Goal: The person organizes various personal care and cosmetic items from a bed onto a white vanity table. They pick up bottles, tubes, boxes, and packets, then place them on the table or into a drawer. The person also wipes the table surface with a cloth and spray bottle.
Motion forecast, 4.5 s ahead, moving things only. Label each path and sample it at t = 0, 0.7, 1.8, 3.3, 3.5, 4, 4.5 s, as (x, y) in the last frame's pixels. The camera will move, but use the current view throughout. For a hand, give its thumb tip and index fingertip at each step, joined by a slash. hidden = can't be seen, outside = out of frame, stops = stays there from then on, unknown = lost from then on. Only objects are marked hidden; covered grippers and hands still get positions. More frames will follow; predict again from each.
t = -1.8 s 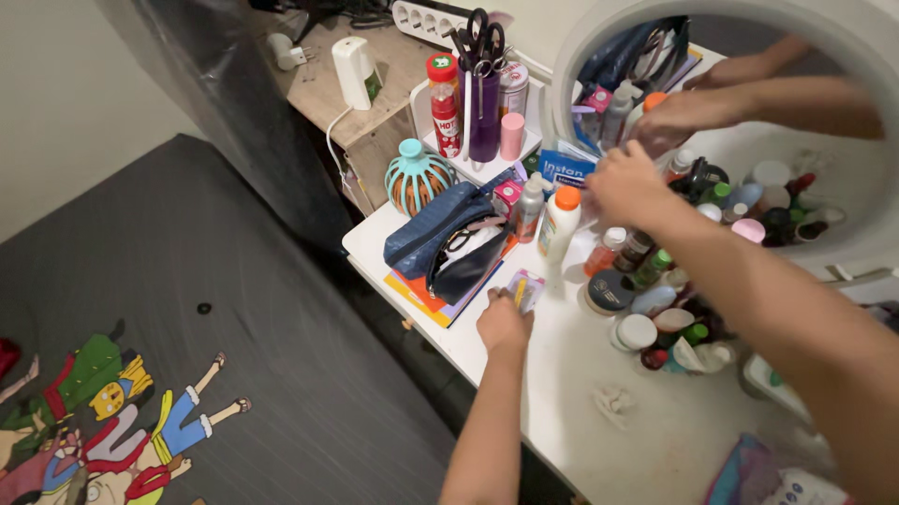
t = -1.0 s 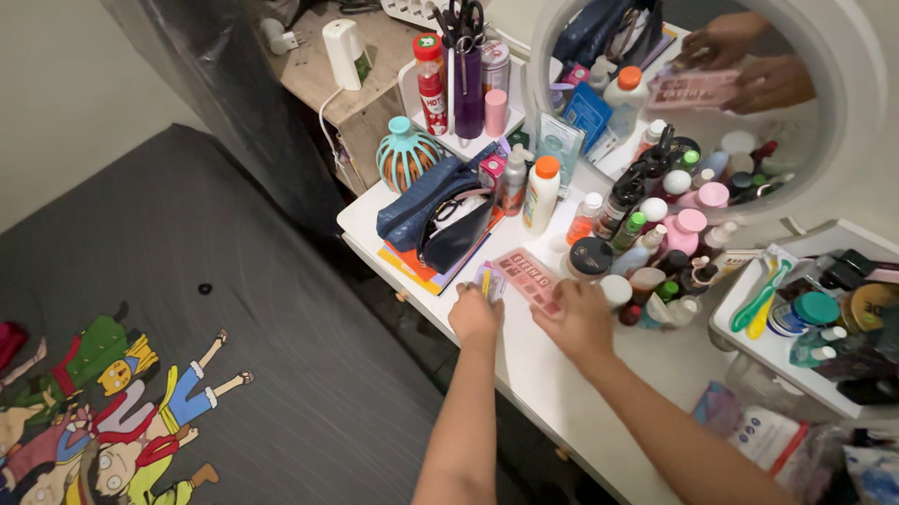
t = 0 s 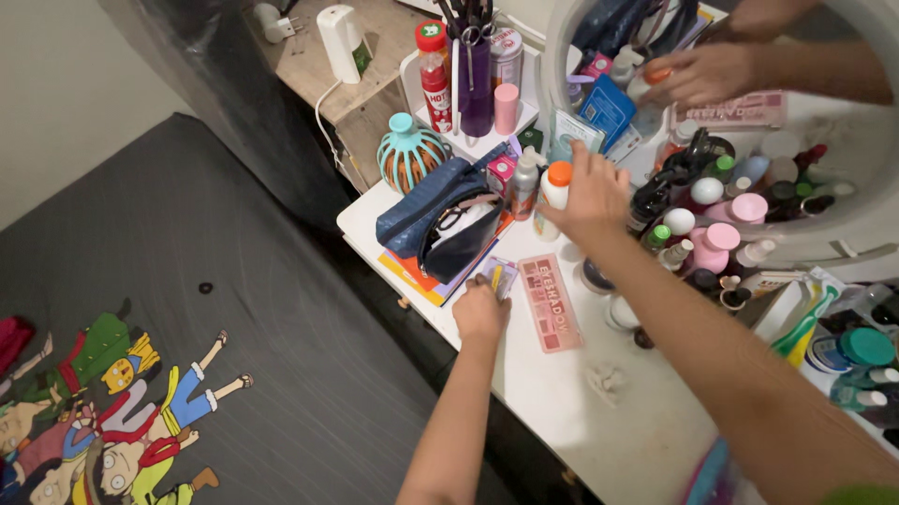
pink eyeshadow palette: (549, 303) (549, 303) (549, 303) (549, 303) (563, 292) (556, 259) (570, 226)
small purple and yellow packet: (496, 276) (487, 284) (509, 264) (545, 213) (534, 211) stops
white bottle with orange cap: (553, 199) (568, 172) (579, 168) stops
brown hair donut: hidden hidden hidden hidden hidden (520, 324) (503, 317)
left hand: (509, 301)/(481, 283) (496, 305)/(476, 296) (518, 283)/(497, 274) (560, 234)/(525, 196) (535, 263)/(520, 257) (520, 282)/(515, 277) (498, 307)/(495, 285)
right hand: (543, 209)/(577, 146) (569, 171)/(583, 117) (526, 271)/(542, 241) (570, 313)/(575, 293) (565, 352)/(554, 315) (535, 304)/(547, 281) (538, 260)/(548, 246)

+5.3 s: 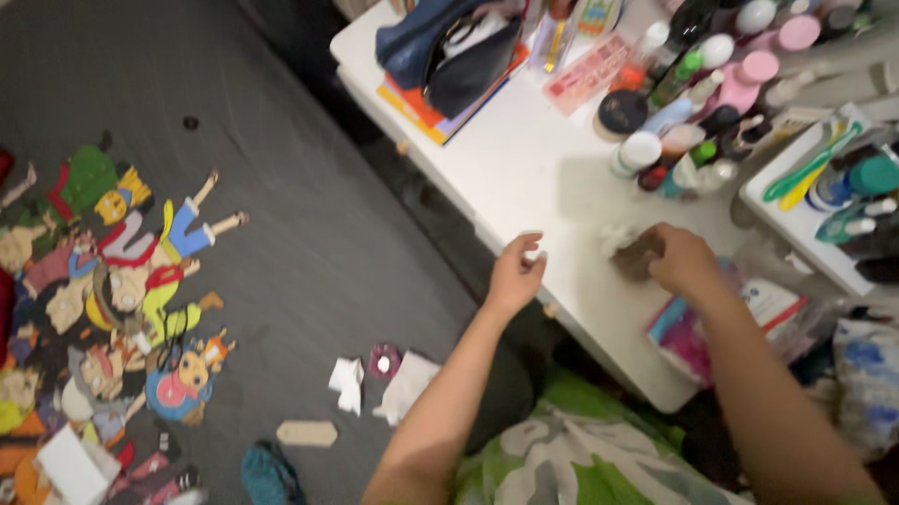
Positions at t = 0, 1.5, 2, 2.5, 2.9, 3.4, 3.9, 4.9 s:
brown hair donut: (635, 257) (665, 266) (665, 266) (667, 251) (626, 265) hidden hidden hidden
purple scrunchie: (384, 363) (419, 405) (639, 288) (664, 268) (646, 266) (531, 295) hidden hidden
white drawer with wooden knob: (553, 306) (553, 306) (553, 306) (552, 290) (551, 299) (535, 318) (538, 323) (555, 261)
left hand: (544, 258)/(539, 236) (412, 435)/(401, 422) (489, 352)/(487, 337) (554, 293)/(545, 288) (550, 301)/(541, 300) (534, 329)/(520, 305) (503, 361)/(496, 322) (427, 435)/(408, 413)
right hand: (646, 254)/(648, 236) (439, 377)/(437, 370) (668, 267)/(656, 252) (656, 278)/(660, 266) (635, 275)/(642, 266) (550, 307)/(538, 272) (532, 306)/(540, 298) (550, 292)/(540, 262)

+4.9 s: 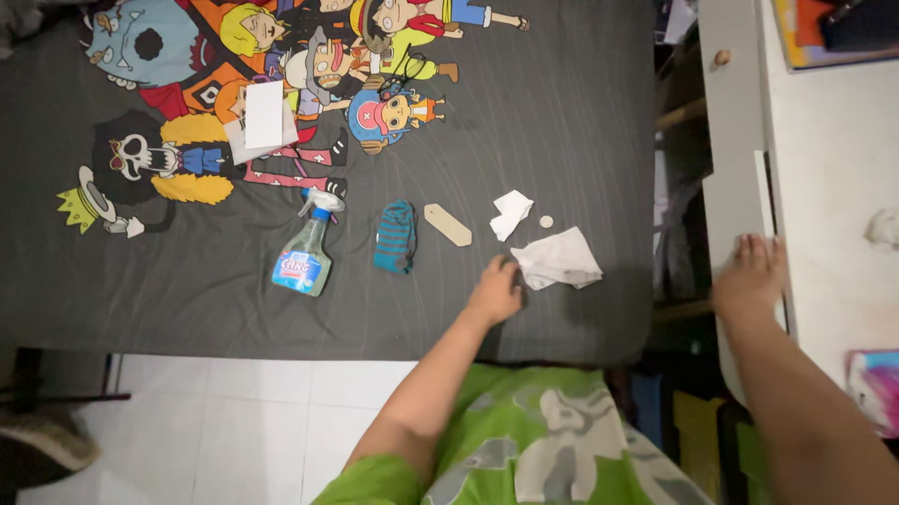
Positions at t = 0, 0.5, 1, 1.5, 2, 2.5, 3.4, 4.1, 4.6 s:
white drawer with wooden knob: (740, 260) (716, 266) stops
pale grey cloth: (558, 260) (544, 263) (538, 231) stops
flat beige tag: (448, 224) (448, 224) (437, 219) (443, 180) (434, 200) stops
white drawstring pouch with lettering: (261, 137) (261, 137) (261, 137) (261, 137) (279, 114) (325, 113) (469, 206) (557, 266) (538, 261)
flat white box: (264, 114) (264, 114) (264, 114) (264, 114) (284, 88) (326, 73) (505, 174) (599, 235) (561, 218)
black-framed eyeglasses: (400, 77) (400, 77) (400, 77) (400, 77) (400, 77) (412, 70) (589, 216) (787, 280) (786, 261)
left hand: (517, 291)/(515, 265) (470, 325)/(463, 306) (383, 291)/(380, 280) (292, 162)/(279, 148) (293, 126)/(284, 97) (312, 121)/(315, 118) (457, 206)/(469, 199) (536, 277)/(541, 256) (516, 246)/(527, 247)
right hand: (726, 272)/(739, 244) (560, 291)/(558, 271) (456, 255)/(451, 236) (448, 208)/(451, 175) (408, 90)/(405, 50) (430, 88)/(422, 80) (576, 232)/(593, 221) (764, 291)/(804, 278) (554, 279)/(560, 266)

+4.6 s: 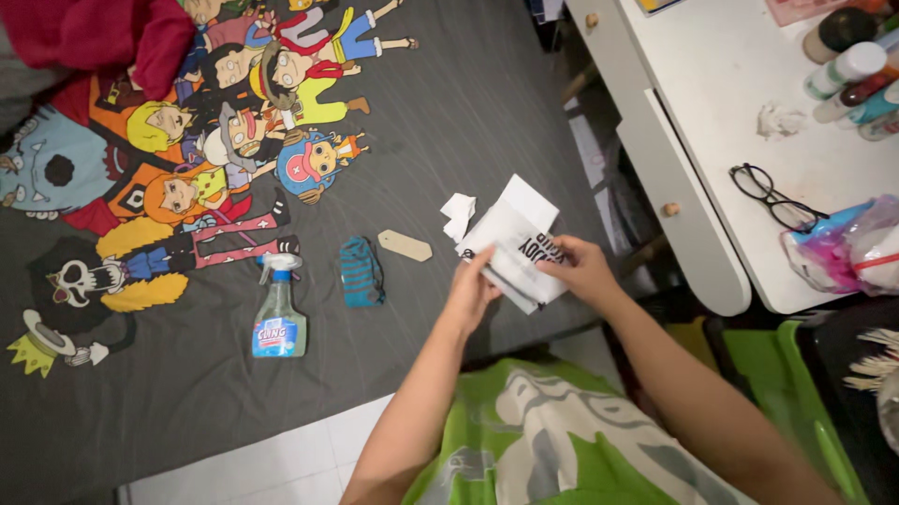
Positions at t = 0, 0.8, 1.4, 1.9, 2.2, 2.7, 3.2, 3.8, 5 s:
pale grey cloth: (506, 224) (506, 224) (506, 224) (506, 224) (510, 234) (551, 301) stops
white drawstring pouch with lettering: (517, 255) (578, 211) (547, 212) (436, 263) (407, 271) (379, 274) (361, 277) (416, 240) (690, 235)
flat white box: (524, 205) (415, 244) (413, 254) (403, 271) (367, 278) (337, 276) (316, 281) (376, 224) (662, 190)
folded white paper scrap: (458, 215) (458, 215) (458, 215) (458, 215) (458, 215) (458, 215) (458, 225) (492, 245) (686, 251)
small silver coin: (488, 200) (488, 200) (488, 200) (488, 200) (488, 200) (488, 200) (469, 206) hidden hidden
left hand: (490, 249)/(501, 245) (421, 279)/(419, 269) (416, 291)/(414, 280) (422, 287)/(421, 284) (393, 301)/(389, 295) (364, 301)/(368, 298) (349, 307)/(350, 302) (396, 264)/(395, 259) (653, 232)/(650, 222)
right hand: (540, 267)/(541, 252) (583, 237)/(583, 225) (568, 229)/(564, 216) (452, 281)/(455, 263) (527, 233)/(558, 203) (534, 250)/(545, 221) (464, 213)/(464, 204) (497, 237)/(496, 225) (684, 234)/(682, 221)

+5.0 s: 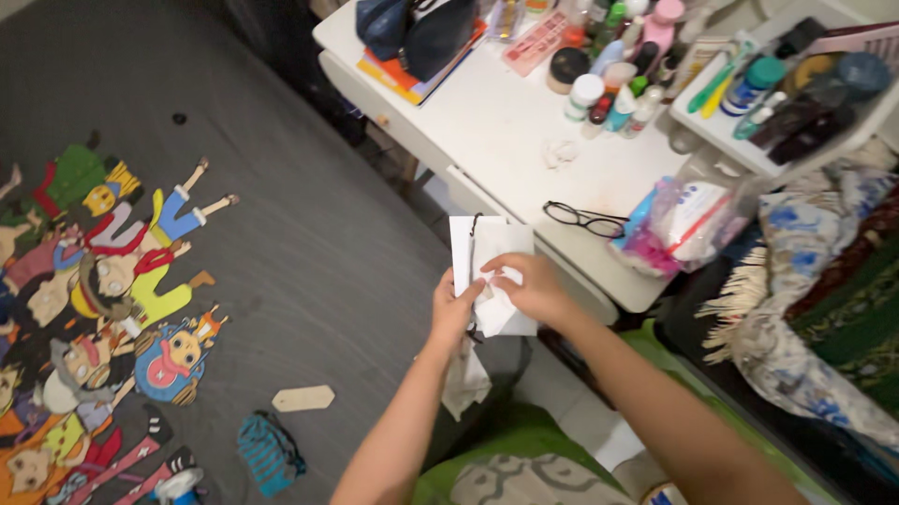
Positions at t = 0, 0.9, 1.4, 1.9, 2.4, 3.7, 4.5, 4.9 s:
pale grey cloth: (465, 379) (465, 379) (465, 379) (465, 379) (465, 379) (456, 336) (523, 128) (523, 128)
white drawstring pouch with lettering: (503, 275) (535, 250) (610, 256) (633, 270) (628, 258) stops
flat white box: (462, 250) (507, 236) hidden hidden hidden hidden hidden hidden
folded white paper scrap: (494, 302) hidden hidden hidden (593, 135) (484, 330) (463, 237) (347, 360)
clear plastic bag with pink and blue contents: (678, 224) (674, 211) (684, 193) (680, 205) (669, 200) stops
left hand: (481, 282)/(475, 273) (528, 253)/(511, 231) (589, 255)/(581, 218) (634, 227)/(632, 190) (474, 256)/(476, 247) (439, 345)/(436, 340) (399, 329)/(396, 319) (297, 483)/(279, 484)
right hand: (494, 280)/(487, 270) (642, 274)/(650, 234) (676, 237)/(674, 216) (671, 253)/(670, 220) (577, 154)/(583, 118) (473, 329)/(477, 324) (452, 219)/(455, 224) (349, 363)/(347, 362)

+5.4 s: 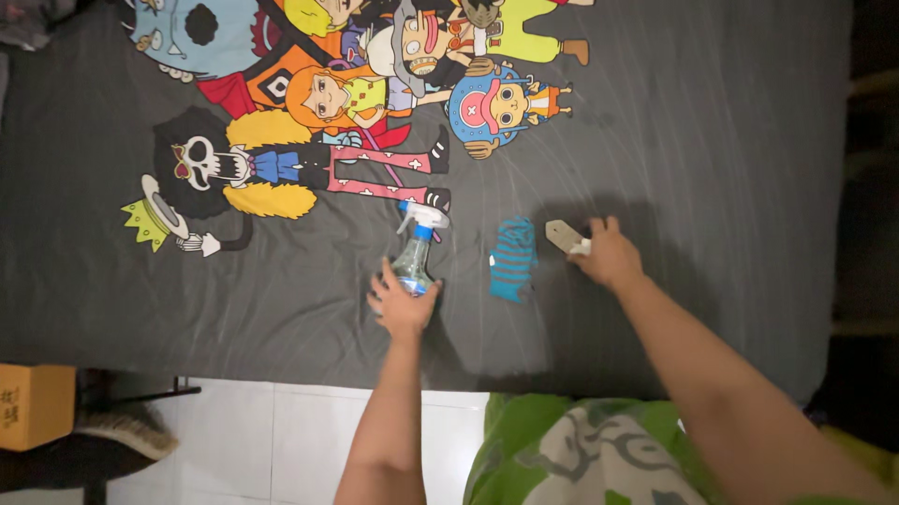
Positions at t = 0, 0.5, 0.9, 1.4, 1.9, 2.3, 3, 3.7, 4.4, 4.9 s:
flat beige tag: (565, 236) (515, 244) (592, 235) (855, 397) outside outside outside outside outside outside
folded white paper scrap: (582, 247) (537, 243) (623, 261) (869, 444) outside outside outside outside outside outside
clear spray bottle with blue label: (414, 260) (421, 266) (438, 281) (720, 333) outside outside outside outside stops
teal striped sock: (513, 260) (512, 261) (573, 261) (875, 462) outside outside outside outside outside outside
left hand: (441, 288)/(382, 261) (445, 285)/(395, 262) (442, 293)/(431, 269) (658, 303)/(687, 313) outside outside outside outside outside outside
right hand: (571, 256)/(588, 227) (520, 256)/(535, 241) (591, 256)/(599, 247) (818, 412)/(847, 403) outside outside outside outside outside outside

